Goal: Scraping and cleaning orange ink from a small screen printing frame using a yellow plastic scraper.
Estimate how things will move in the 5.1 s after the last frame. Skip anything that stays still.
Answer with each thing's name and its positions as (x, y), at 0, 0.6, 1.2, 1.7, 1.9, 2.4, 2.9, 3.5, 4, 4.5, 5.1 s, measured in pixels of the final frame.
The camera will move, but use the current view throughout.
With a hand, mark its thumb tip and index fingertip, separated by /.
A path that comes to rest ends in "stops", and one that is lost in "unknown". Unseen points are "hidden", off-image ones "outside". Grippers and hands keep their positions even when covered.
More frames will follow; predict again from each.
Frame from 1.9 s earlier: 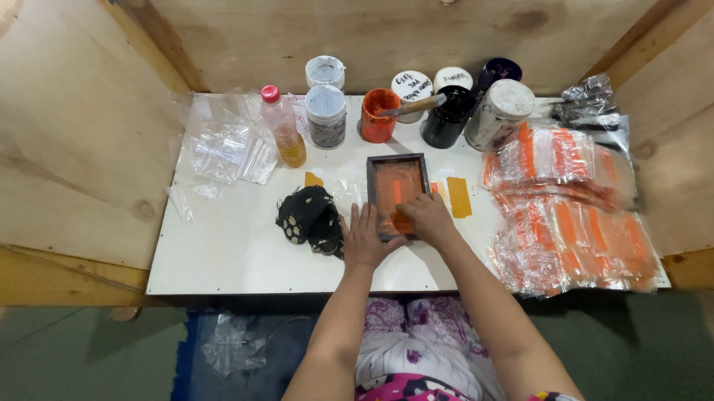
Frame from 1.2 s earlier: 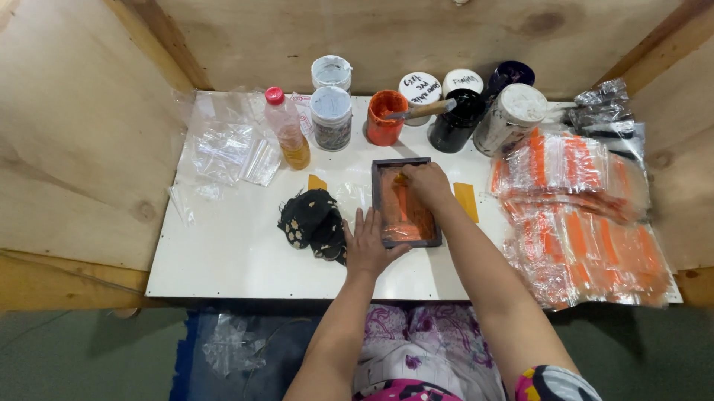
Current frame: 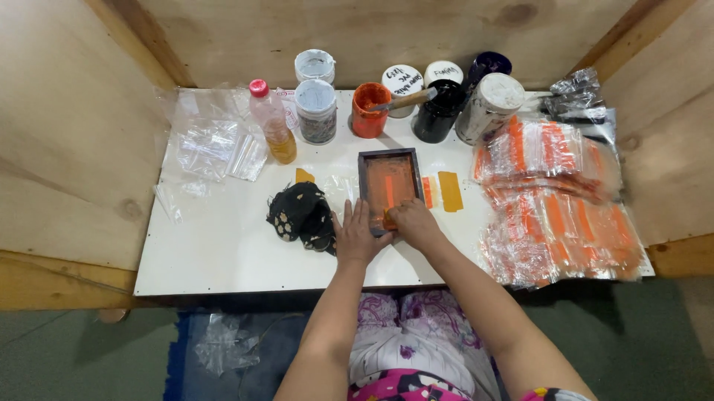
small screen printing frame: (392, 192) (392, 192) (392, 192) (392, 192) (392, 192) (392, 192) (393, 191) (392, 192) (393, 188) (405, 180) (362, 170)
yellow plastic scraper: (389, 218) (383, 171) (386, 199) (389, 218) (391, 215) (400, 221) (402, 227) (400, 226) (405, 224) (419, 219) (380, 183)
left hand: (398, 234)/(366, 202) (398, 235)/(365, 203) (399, 235)/(365, 203) (399, 235)/(367, 203) (400, 234)/(366, 203) (377, 224)/(359, 205) (365, 226)/(352, 210) (352, 220)/(344, 209) (348, 221)/(343, 209) (350, 222)/(346, 207) (340, 193)/(333, 189)
right hand: (393, 230)/(393, 218) (385, 165)/(381, 168) (392, 197)/(388, 199) (391, 233)/(392, 217) (389, 232)/(391, 213) (403, 232)/(393, 221) (401, 234)/(405, 223) (397, 234)/(400, 221) (403, 231)/(406, 219) (415, 226)/(419, 215) (372, 195)/(375, 180)

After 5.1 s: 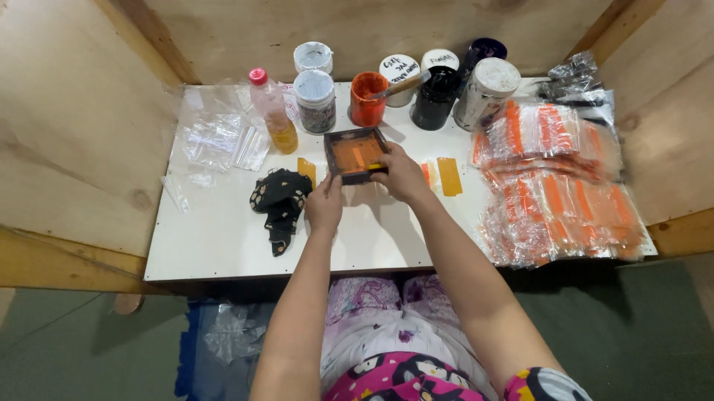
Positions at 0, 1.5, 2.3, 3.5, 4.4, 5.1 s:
small screen printing frame: (359, 155) (358, 179) stops
yellow plastic scraper: (377, 167) (369, 211) (368, 212) (355, 167) (356, 178) (353, 187)
left hand: (338, 176)/(331, 174) (334, 213)/(332, 211) (345, 189)/(338, 182) (337, 195)/(335, 184) stops
right hand: (370, 179)/(372, 164) (364, 218)/(367, 208) (362, 216)/(365, 210) (361, 162)/(359, 166) (357, 187)/(358, 188) (359, 195)/(356, 197)

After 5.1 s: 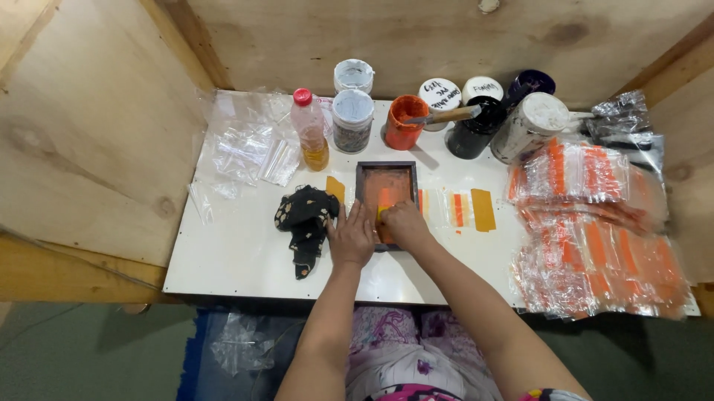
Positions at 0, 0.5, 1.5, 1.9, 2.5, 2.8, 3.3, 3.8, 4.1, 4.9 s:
yellow plastic scraper: (384, 214) (400, 202) (386, 213) (403, 220) (388, 216) (393, 191) (385, 183) (384, 220) (385, 229) (382, 182)
right hand: (389, 222)/(386, 225) (410, 198)/(408, 203) (394, 216)/(392, 217) (410, 217)/(408, 214) (388, 214)/(386, 209) (396, 188)/(396, 183) (390, 182)/(392, 185) (389, 225)/(389, 226) (392, 235)/(392, 239) (390, 179)/(384, 180)

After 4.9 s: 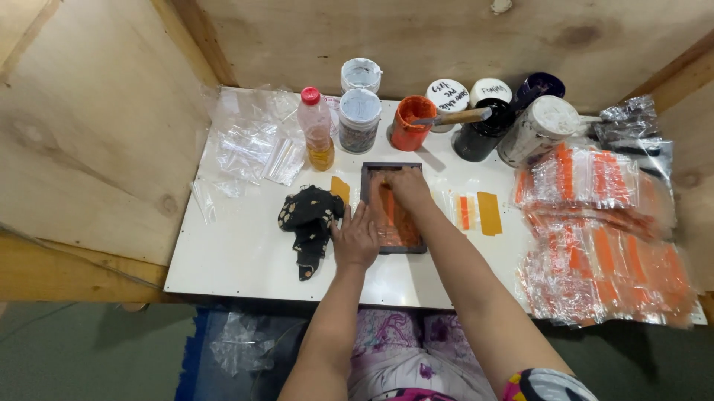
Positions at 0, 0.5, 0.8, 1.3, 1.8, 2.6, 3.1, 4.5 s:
small screen printing frame: (395, 206) (395, 206) (395, 206) (395, 206) (403, 207) (396, 210) (395, 207) (337, 217)
yellow plastic scraper: (387, 184) (388, 222) (390, 233) (397, 240) (402, 238) (399, 242) (404, 237) (349, 245)
black patterned rag: (310, 221) (310, 221) (310, 221) (310, 221) (310, 221) (310, 221) (310, 221) (362, 279)
left hand: (371, 223)/(370, 209) (372, 222)/(370, 209) (374, 222)/(370, 207) (350, 227)/(352, 209) (361, 232)/(369, 216) (357, 231)/(365, 216) (358, 234)/(364, 217) (367, 299)/(368, 282)
right hand: (395, 182)/(388, 182) (395, 225)/(394, 228) (397, 238)/(394, 238) (407, 255)/(412, 241) (411, 253)/(415, 244) (413, 254)/(412, 244) (419, 250)/(419, 240) (368, 255)/(366, 243)

